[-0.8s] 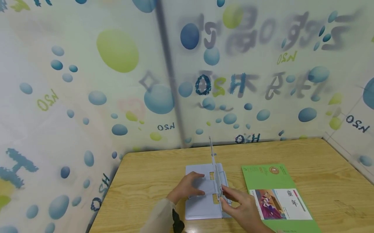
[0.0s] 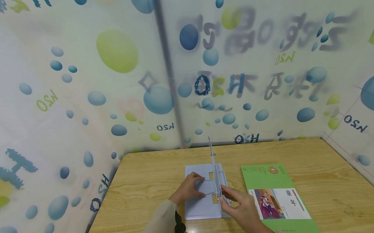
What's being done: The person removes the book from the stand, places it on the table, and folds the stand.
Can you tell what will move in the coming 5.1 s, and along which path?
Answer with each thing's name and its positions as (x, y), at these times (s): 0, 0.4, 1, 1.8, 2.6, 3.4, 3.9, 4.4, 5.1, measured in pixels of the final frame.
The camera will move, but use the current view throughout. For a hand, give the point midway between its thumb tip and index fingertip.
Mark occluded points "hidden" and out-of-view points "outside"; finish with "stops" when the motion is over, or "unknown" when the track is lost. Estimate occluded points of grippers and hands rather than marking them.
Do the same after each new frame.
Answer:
light blue folding book stand: (210, 186) (210, 186) (209, 186) (209, 186) (206, 184) (204, 183) (199, 183) (198, 187) (199, 189)
left hand: (202, 188) (202, 188) (200, 168) (208, 153) (196, 155) (182, 160) (171, 170) (167, 178) (168, 183)

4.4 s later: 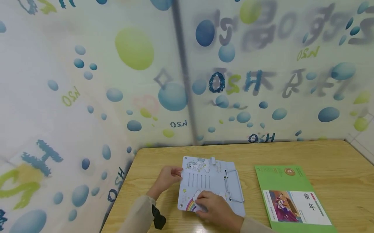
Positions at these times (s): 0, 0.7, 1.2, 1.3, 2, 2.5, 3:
left hand: (179, 174) (181, 179) (181, 180) (181, 180) (187, 176) (202, 167) (210, 163)
right hand: (193, 208) (192, 211) (192, 212) (192, 211) (200, 204) (208, 205) (211, 207)

